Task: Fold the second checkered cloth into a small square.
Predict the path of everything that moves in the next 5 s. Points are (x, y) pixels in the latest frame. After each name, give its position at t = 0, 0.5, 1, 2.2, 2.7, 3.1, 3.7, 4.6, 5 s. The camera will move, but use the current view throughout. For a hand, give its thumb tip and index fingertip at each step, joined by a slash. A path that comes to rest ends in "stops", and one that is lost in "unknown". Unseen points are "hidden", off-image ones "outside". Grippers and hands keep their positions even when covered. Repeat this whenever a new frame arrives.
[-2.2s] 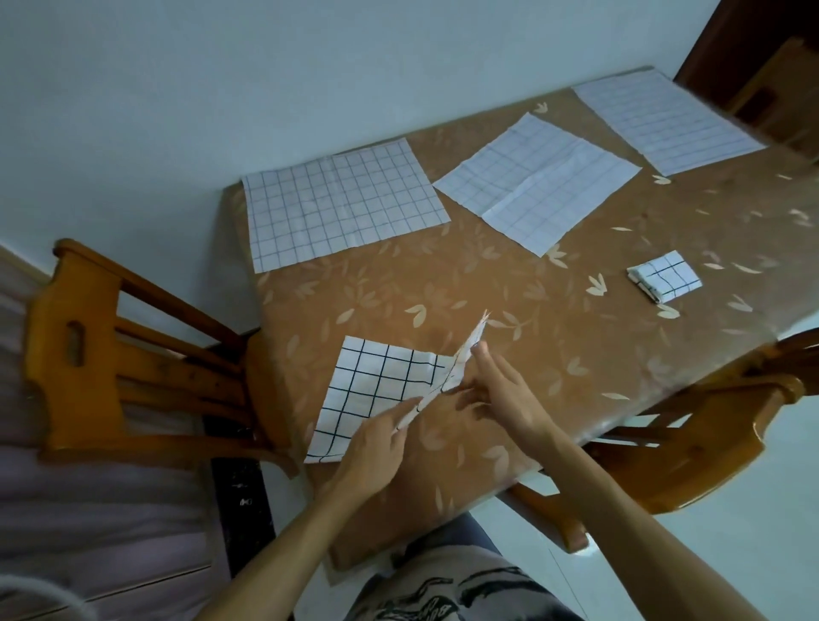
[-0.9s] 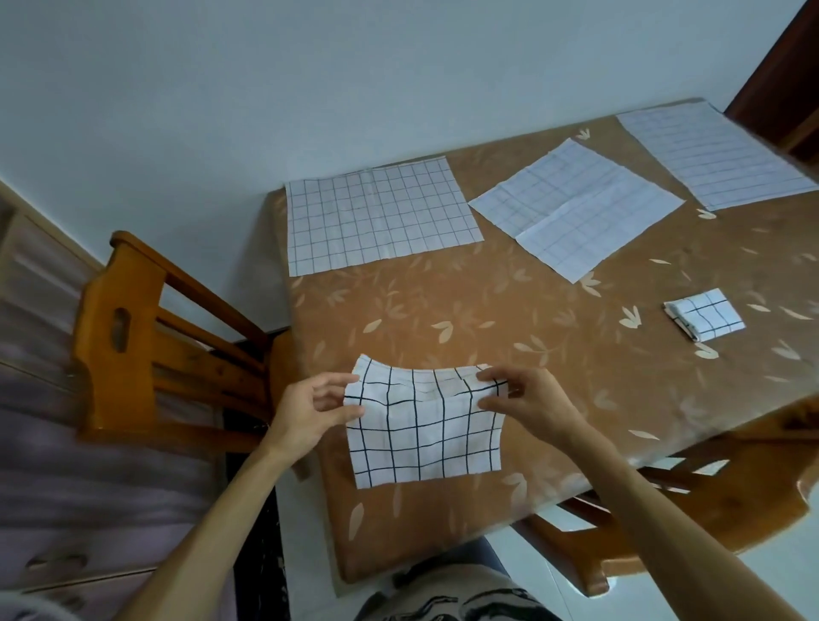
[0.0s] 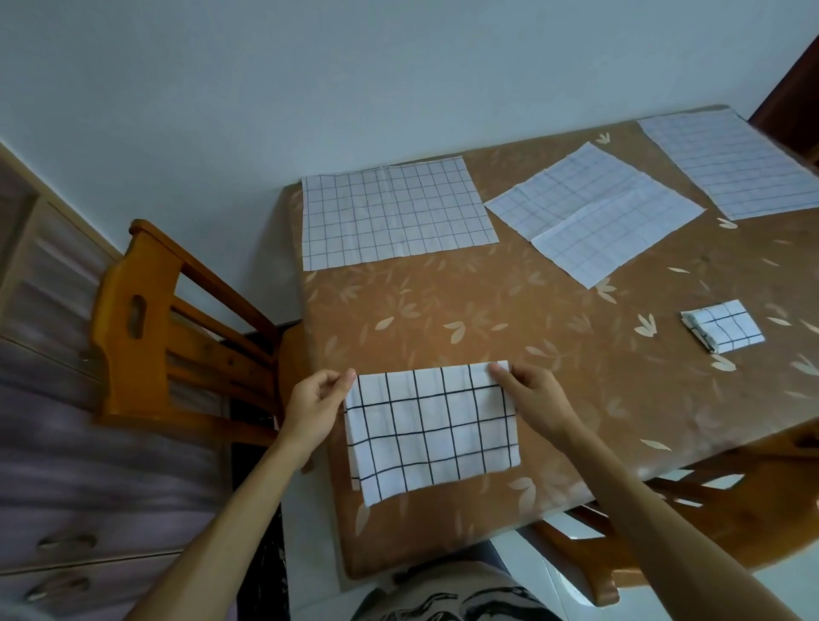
white checkered cloth: (431, 430) (431, 442) (426, 438) (427, 439) (424, 408) (427, 418) (435, 446) (431, 436) (436, 429)
left hand: (351, 371)/(352, 391) (364, 413)/(356, 399) (400, 423)/(396, 397) (430, 400)/(433, 387) (410, 396)/(408, 386) (395, 406)/(394, 391) (380, 422)/(388, 416) (387, 433)/(389, 400) (390, 469)/(418, 420)
right hand: (493, 364)/(495, 393) (476, 402)/(485, 383) (457, 411)/(448, 386) (462, 383)/(461, 380) (471, 401)/(476, 387) (464, 413)/(456, 412) (484, 421)/(466, 421) (470, 409)/(471, 388) (474, 407)/(470, 371)

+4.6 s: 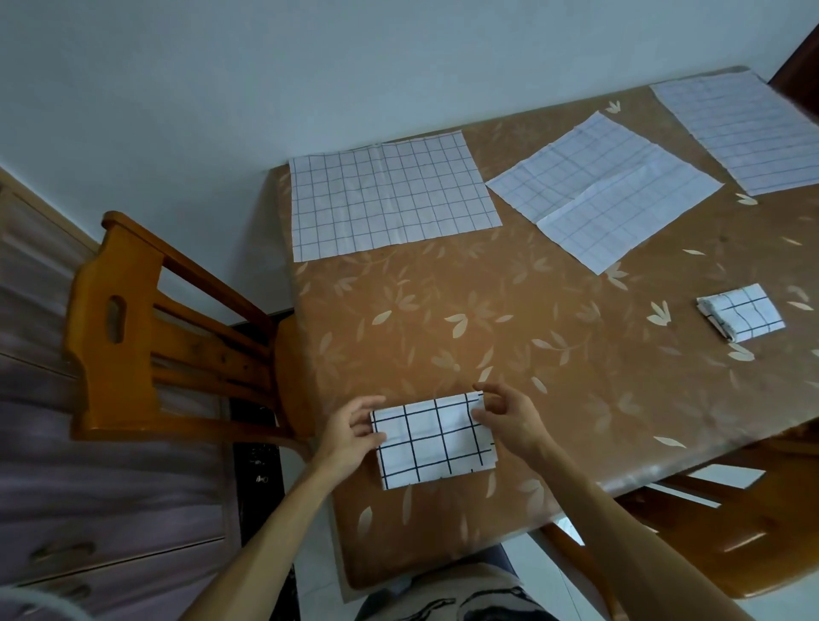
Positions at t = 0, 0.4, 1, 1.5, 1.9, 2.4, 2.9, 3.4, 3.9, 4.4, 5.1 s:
white checkered cloth: (434, 440) (439, 434) (432, 435) (441, 435) (440, 445) (439, 424) (449, 411) (443, 428) (441, 434) (428, 411) (429, 403)
left hand: (387, 438)/(388, 403) (392, 471)/(420, 421) (402, 456)/(414, 408) (420, 430)/(423, 404) (433, 408)/(437, 403) (424, 399)/(425, 391) (418, 414)/(418, 411) (410, 411)/(419, 407) (413, 418)/(412, 407) (398, 387)/(389, 387) (413, 426)/(415, 392)
right hand: (475, 411)/(475, 387) (478, 407)/(474, 369) (429, 436)/(427, 400) (466, 415)/(471, 377) (475, 415)/(496, 375) (468, 429)/(459, 420) (481, 424)/(469, 405) (495, 417)/(477, 418) (475, 418)/(472, 391) (457, 394)/(454, 388) (424, 415)/(425, 382)

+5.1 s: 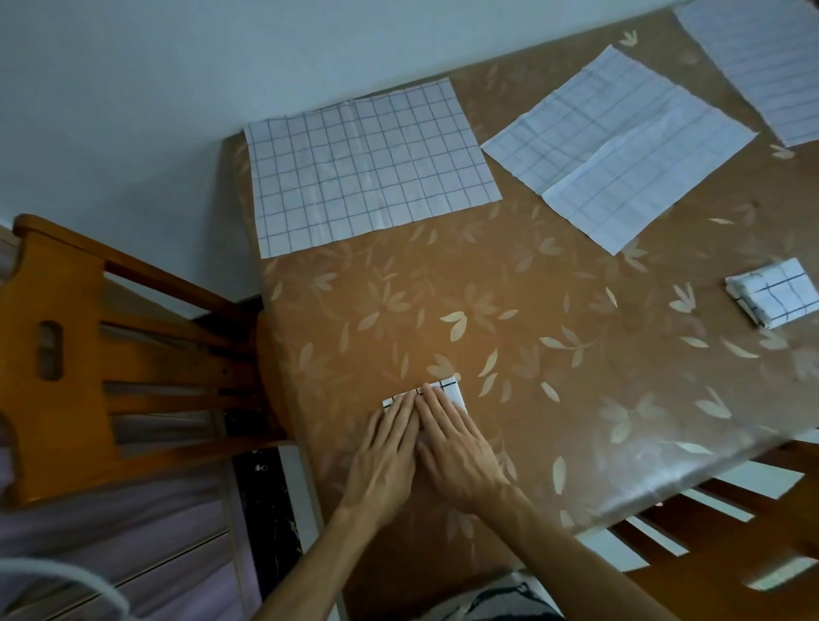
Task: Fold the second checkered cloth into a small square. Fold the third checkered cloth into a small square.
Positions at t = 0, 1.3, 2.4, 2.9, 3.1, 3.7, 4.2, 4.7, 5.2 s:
white checkered cloth: (427, 410) (427, 418) (396, 426) stops
left hand: (412, 447)/(412, 407) (409, 450)/(401, 410) (361, 425)/(361, 398) (328, 408)/(332, 394) (310, 394)/(315, 377) (200, 349)/(215, 335) (144, 299)/(163, 291) (217, 250)/(237, 240) (251, 252)/(269, 213)
right hand: (423, 437)/(422, 397) (461, 432)/(458, 411) (427, 418)/(416, 403) (400, 388)/(387, 384) (386, 373)/(371, 371) (267, 347)/(268, 353) (208, 315)/(215, 316) (247, 250)/(254, 253) (262, 268)/(282, 226)

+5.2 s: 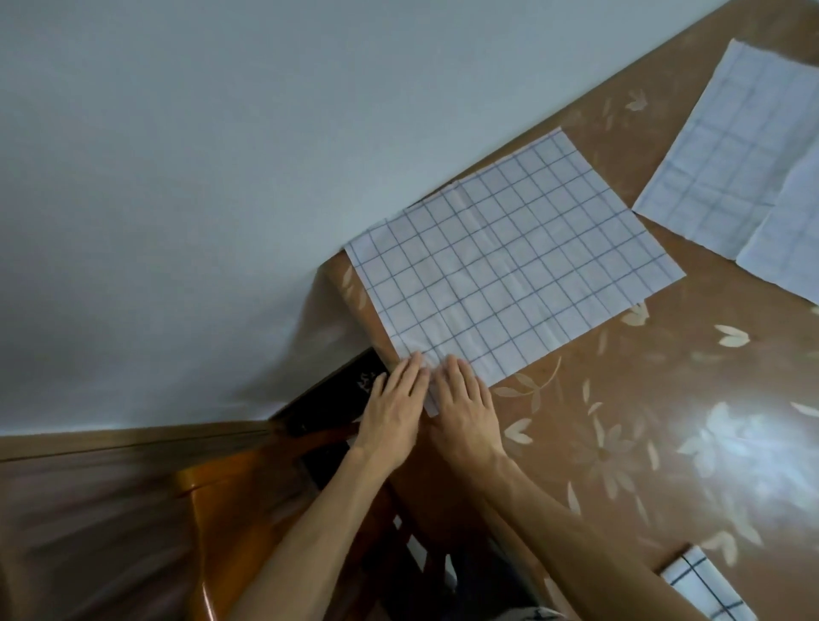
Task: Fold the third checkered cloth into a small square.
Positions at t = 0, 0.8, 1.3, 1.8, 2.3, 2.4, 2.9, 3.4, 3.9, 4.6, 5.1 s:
white checkered cloth: (509, 266) (502, 353) (540, 445) (533, 436) (527, 412) (529, 414) (526, 415) (552, 411) (551, 411) (544, 406) (551, 475)
left hand: (413, 411)/(424, 360) (399, 466)/(408, 452) (432, 548)/(436, 538) (424, 424)/(428, 429) (458, 343)/(447, 323) (493, 378)/(486, 352) (528, 434)/(518, 389) (498, 443)/(474, 390) (533, 473)/(543, 424) (553, 564)/(561, 516) (559, 598)/(574, 563)
right hand: (430, 425)/(438, 368) (550, 521)/(547, 516) (715, 599)/(703, 591) (680, 424)/(678, 445) (630, 349)/(641, 373) (629, 350)/(639, 359) (555, 442)/(559, 403) (622, 447)/(635, 404) (671, 491)/(699, 478) (652, 530)/(667, 570) outside

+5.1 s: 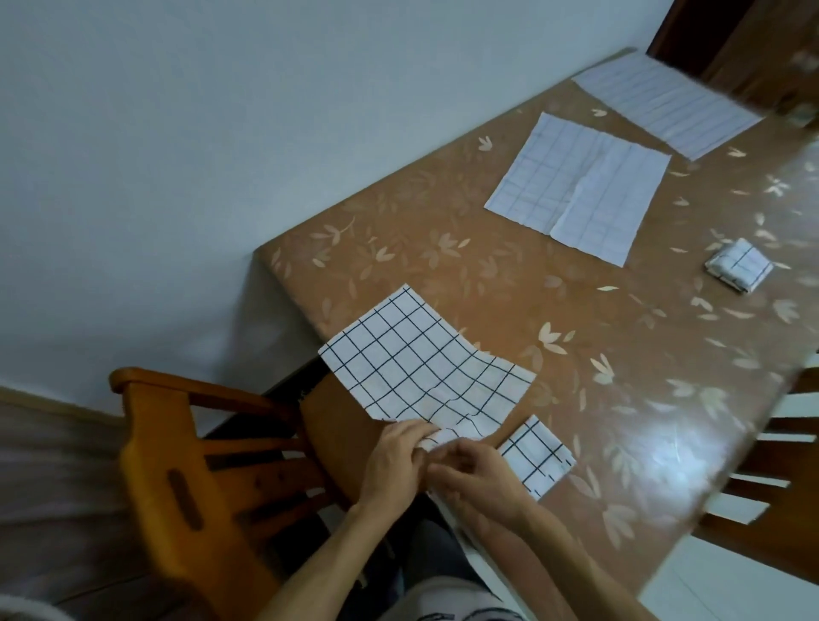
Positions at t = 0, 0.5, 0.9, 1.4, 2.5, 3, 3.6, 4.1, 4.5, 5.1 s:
white checkered cloth: (425, 371) (413, 390) (415, 381) (408, 374) (398, 358) (413, 365) (412, 367) (408, 365) (406, 360) (394, 392)
left hand: (425, 442)/(435, 417) (385, 440)/(381, 444) (361, 415)/(361, 418) (352, 401)/(351, 404) (356, 396)/(353, 398) (363, 391)/(357, 401) (361, 394)/(359, 402) (360, 394)/(358, 403) (372, 399)/(370, 407) (353, 403)/(335, 361)
right hand: (430, 470)/(435, 469) (483, 425)/(493, 420) (454, 362)/(473, 339) (448, 348)/(451, 328) (443, 338)/(445, 321) (394, 409)/(398, 375) (390, 396)/(389, 365) (452, 363)/(455, 346) (403, 420)/(401, 396) (423, 415)/(421, 409)

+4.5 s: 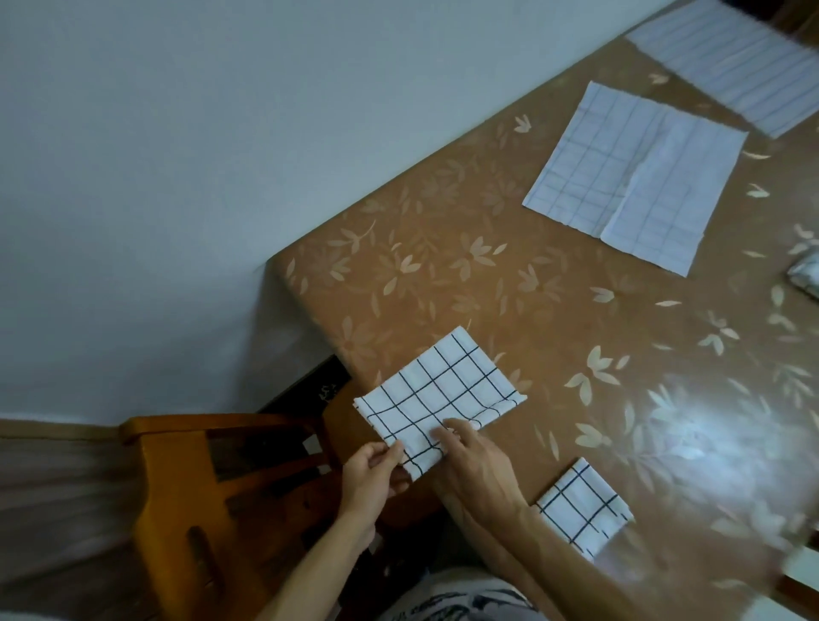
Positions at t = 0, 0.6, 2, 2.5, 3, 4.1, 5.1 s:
white checkered cloth: (439, 399) (427, 444) (449, 420) (447, 422) (448, 419) (443, 420) (451, 425)
left hand: (401, 446)/(399, 451) (382, 453)/(360, 403) (404, 436)/(399, 452) (405, 438)/(405, 450) (405, 427)/(405, 448) (454, 449)/(448, 398) (455, 455)/(451, 397)
right hand: (437, 472)/(434, 441) (463, 479)/(460, 467) (494, 433)/(502, 449) (494, 431)/(498, 462) (500, 422)/(502, 448) (450, 426)/(463, 396) (493, 442)/(498, 465)

